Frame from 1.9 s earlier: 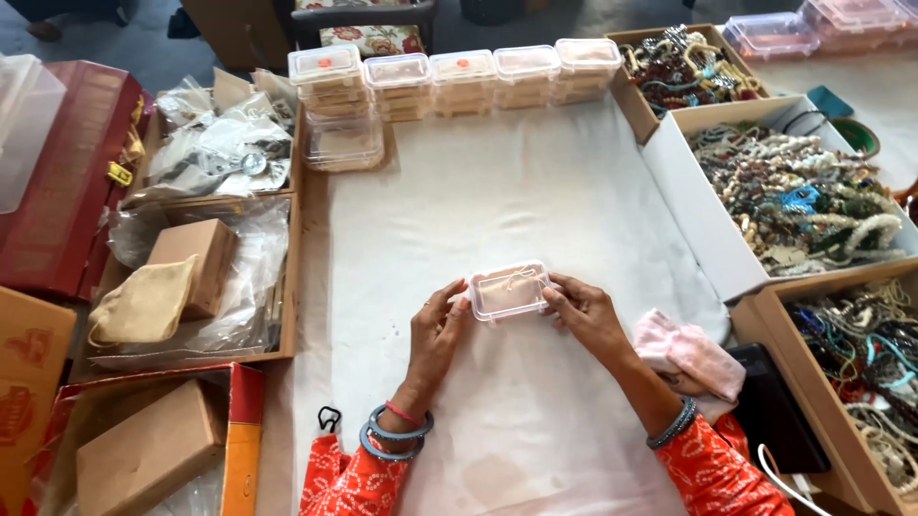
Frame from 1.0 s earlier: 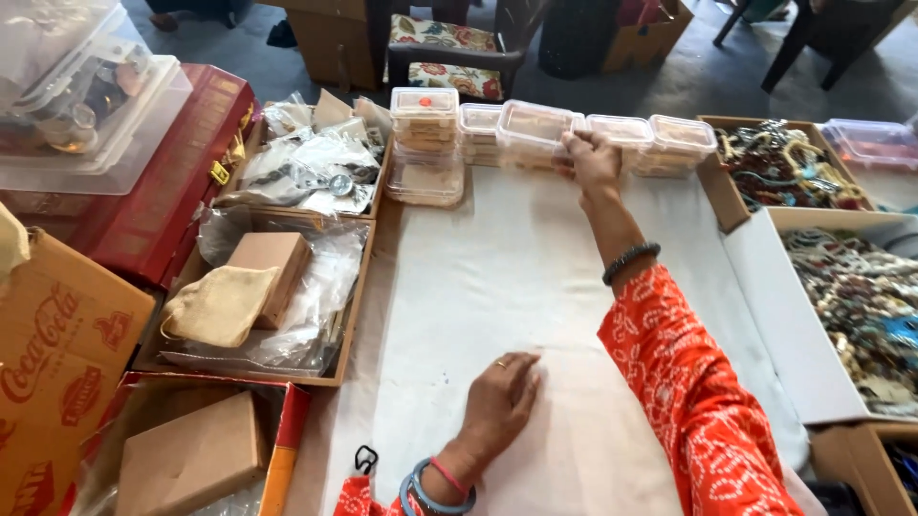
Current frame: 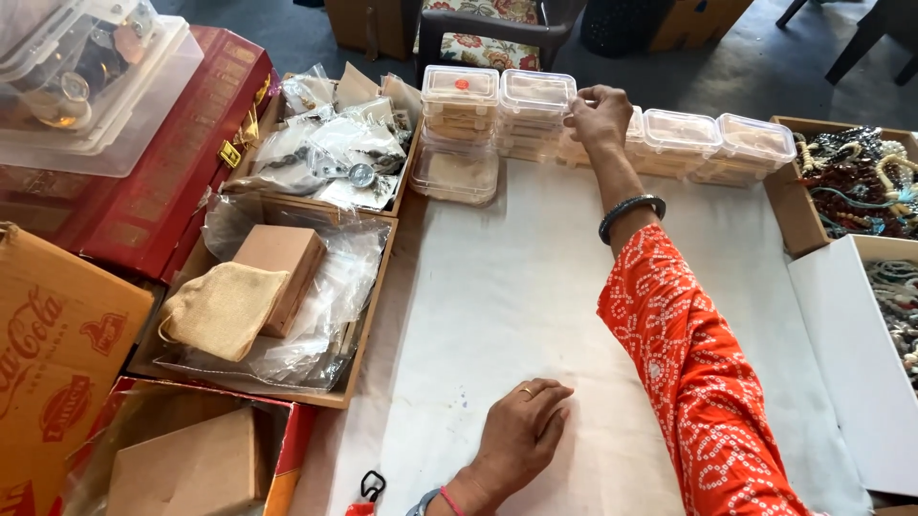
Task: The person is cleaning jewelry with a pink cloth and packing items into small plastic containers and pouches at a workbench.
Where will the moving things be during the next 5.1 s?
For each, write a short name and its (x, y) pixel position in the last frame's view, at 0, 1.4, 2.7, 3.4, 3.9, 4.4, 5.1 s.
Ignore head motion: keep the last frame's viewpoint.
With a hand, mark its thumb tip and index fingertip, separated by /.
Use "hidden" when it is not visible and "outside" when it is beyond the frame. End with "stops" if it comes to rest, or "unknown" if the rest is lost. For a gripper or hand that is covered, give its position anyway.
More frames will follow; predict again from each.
small clear plastic container: (538, 93) (556, 109) (556, 109) (556, 109) (556, 109) hidden hidden
thin grey beaded necklace: hidden hidden hidden outside outside outside (598, 447)
left hand: (563, 410)/(568, 394) (577, 436)/(579, 421) (568, 437)/(569, 425) (571, 442)/(576, 428) (576, 444)/(580, 432) (591, 459)/(589, 434) (586, 438)/(597, 435)
right hand: (575, 100)/(579, 94) outside outside outside outside (761, 515)/(754, 496) (671, 429)/(677, 412)

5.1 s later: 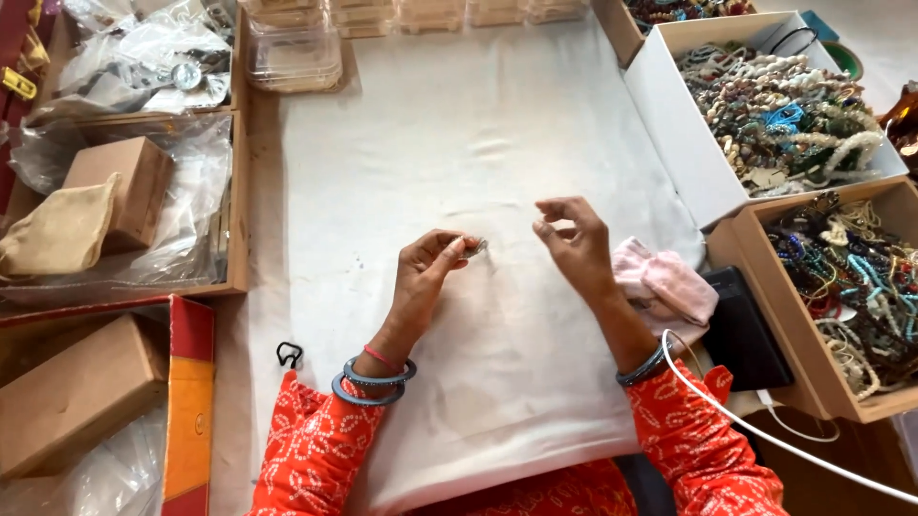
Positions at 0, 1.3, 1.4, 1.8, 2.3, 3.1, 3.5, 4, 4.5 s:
thin grey beaded necklace: (475, 248) (493, 224) (496, 216) (506, 211) (496, 234) (483, 247) (557, 233) (518, 232) (511, 240)
pink cloth: (663, 287) (663, 287) (663, 287) (663, 287) (635, 303) (526, 254) (469, 253) (489, 225) (581, 220)
left hand: (462, 242)/(473, 240) (449, 236)/(455, 232) (434, 228)/(440, 227) (437, 227)/(445, 224) (445, 250)/(440, 230) (461, 275)/(467, 257) (459, 277)/(463, 263) (448, 264)/(450, 256) (442, 264)/(444, 259)
right hand: (535, 224)/(537, 209) (543, 214)/(539, 220) (560, 204)/(556, 210) (601, 181)/(599, 184) (616, 307)/(635, 254) (540, 241)/(525, 217) (502, 254)/(492, 231) (503, 252)/(498, 227) (570, 210)/(571, 196)

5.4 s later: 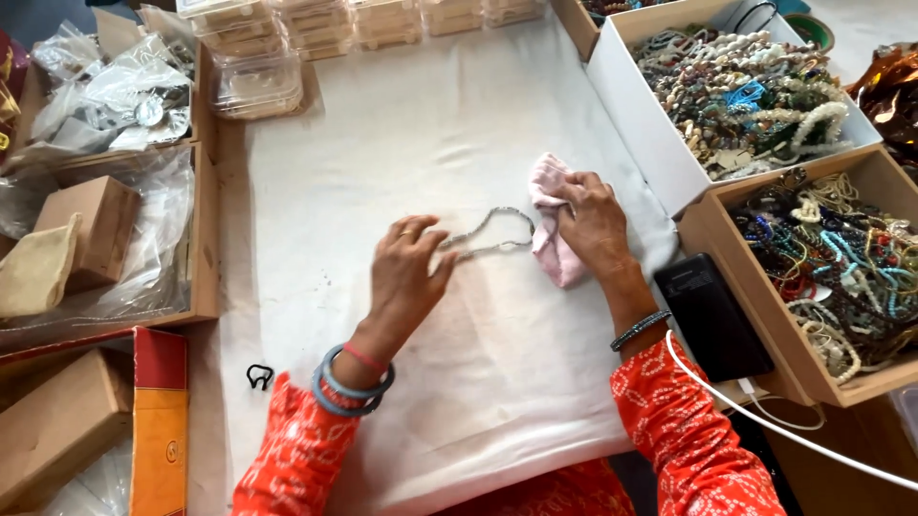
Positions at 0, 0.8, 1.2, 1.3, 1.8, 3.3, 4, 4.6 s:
thin grey beaded necklace: (491, 234) (501, 131) (470, 234) (465, 235) (468, 206) (459, 257) (453, 261) (438, 266)
pink cloth: (554, 219) (557, 218) (556, 220) (549, 222) (434, 248) (523, 205) (505, 212) (480, 215)
left hand: (452, 252)/(443, 238) (496, 128)/(506, 107) (440, 314)/(444, 277) (445, 319)/(442, 277) (451, 323)/(451, 306) (421, 296)/(401, 306) (417, 296)/(401, 303) (406, 291)/(392, 297)
right hand: (561, 209)/(553, 194) (547, 199)/(556, 195) (541, 225)/(555, 189) (539, 248)/(547, 196) (475, 261)/(456, 240) (528, 240)/(522, 218) (517, 252)/(509, 217) (496, 247)/(476, 235)

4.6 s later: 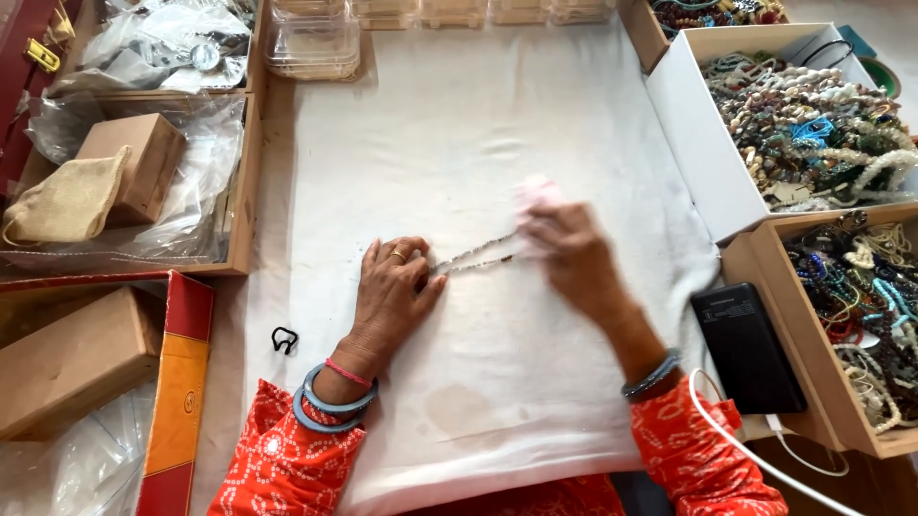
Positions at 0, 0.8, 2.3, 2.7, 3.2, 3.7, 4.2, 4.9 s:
thin grey beaded necklace: (478, 258) (518, 246) (523, 235) (487, 262) (542, 221) (540, 233) (489, 255) (508, 247)
pink cloth: (535, 212) (618, 225) (615, 211) (507, 244) (476, 264) (479, 285) (548, 224) (572, 235)
left hand: (442, 279)/(427, 283) (496, 277)/(487, 258) (473, 305)/(467, 276) (470, 310)/(464, 285) (467, 303)/(466, 292) (464, 301)/(464, 294) (450, 296)/(439, 288) (461, 280)/(449, 279)
right hand: (538, 246)/(521, 232) (650, 214)/(636, 202) (604, 224)/(615, 199) (520, 266)/(512, 232) (491, 280)/(475, 248) (492, 292)/(472, 252) (536, 250)/(541, 203) (582, 234)/(579, 203)

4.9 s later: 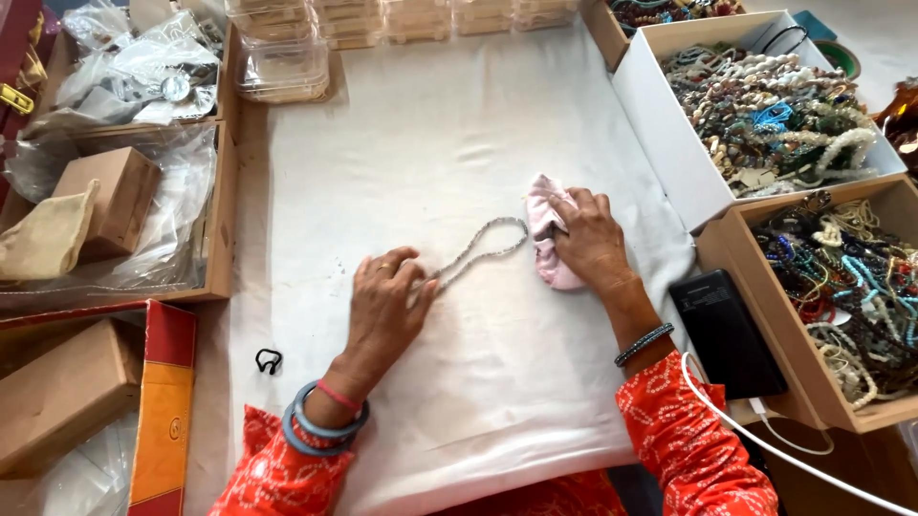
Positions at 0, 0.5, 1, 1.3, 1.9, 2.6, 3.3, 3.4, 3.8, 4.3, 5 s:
thin grey beaded necklace: (480, 248) (498, 242) (514, 202) (492, 264) (471, 279) (463, 267) (456, 263) (499, 232) (461, 257) (464, 258) (496, 236)
pink cloth: (548, 232) (547, 233) (550, 231) (552, 229) (479, 252) (548, 265) (514, 243) (449, 278) (524, 221) (530, 221) (550, 220)
left hand: (436, 283)/(425, 283) (486, 258)/(474, 252) (517, 172)/(513, 158) (443, 303)/(460, 281) (449, 319)/(442, 320) (423, 296)/(412, 298) (425, 295)/(412, 299) (425, 296)/(416, 295) (427, 298)/(414, 305) (426, 301)/(413, 310) (475, 229)/(470, 221)
right hand: (557, 231)/(552, 201) (551, 233)/(550, 201) (557, 232)/(552, 199) (560, 236)/(551, 200) (493, 265)/(478, 236) (554, 264)/(530, 250) (508, 254)/(505, 222) (468, 284)/(459, 253) (527, 242)/(522, 215) (529, 245)/(524, 211) (554, 230)/(550, 200)

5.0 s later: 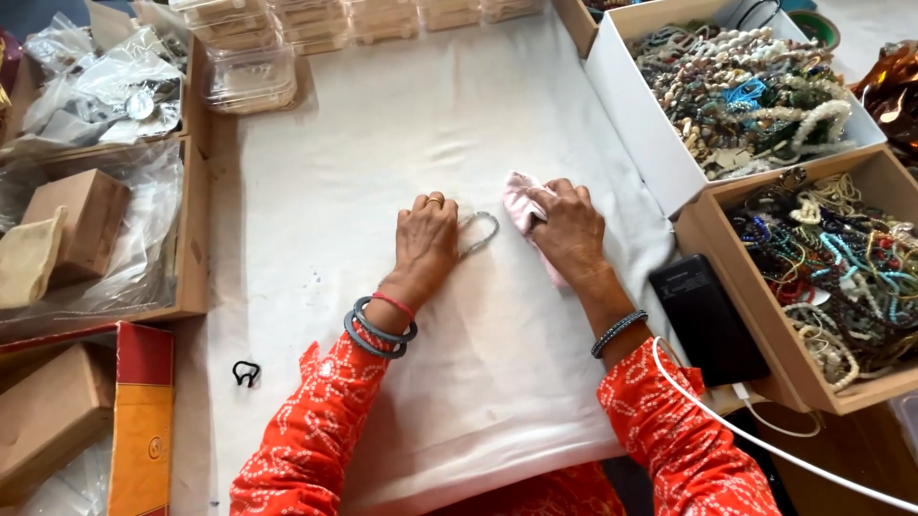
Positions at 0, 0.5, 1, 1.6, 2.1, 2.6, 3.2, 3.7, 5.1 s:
thin grey beaded necklace: (475, 234) (478, 181) (459, 238) (443, 252) (457, 260) (493, 234) (422, 296) (467, 269) (431, 302)
pink cloth: (528, 215) (533, 213) (492, 296) (480, 271) (453, 268) (444, 293) (448, 268) (517, 227) (462, 259)
left hand: (453, 229)/(448, 221) (441, 232)/(451, 206) (424, 319)/(422, 314) (415, 316)/(408, 316) (421, 325)/(420, 318) (411, 319)/(411, 312) (400, 321)/(396, 314) (445, 279)/(431, 275) (390, 294)/(382, 300)
right hand: (533, 224)/(527, 195) (541, 224)/(534, 193) (504, 275)/(477, 268) (494, 280)/(475, 256) (470, 280)/(451, 252) (461, 305)/(436, 281) (468, 281)/(443, 253) (534, 236)/(515, 208) (486, 269)/(467, 243)

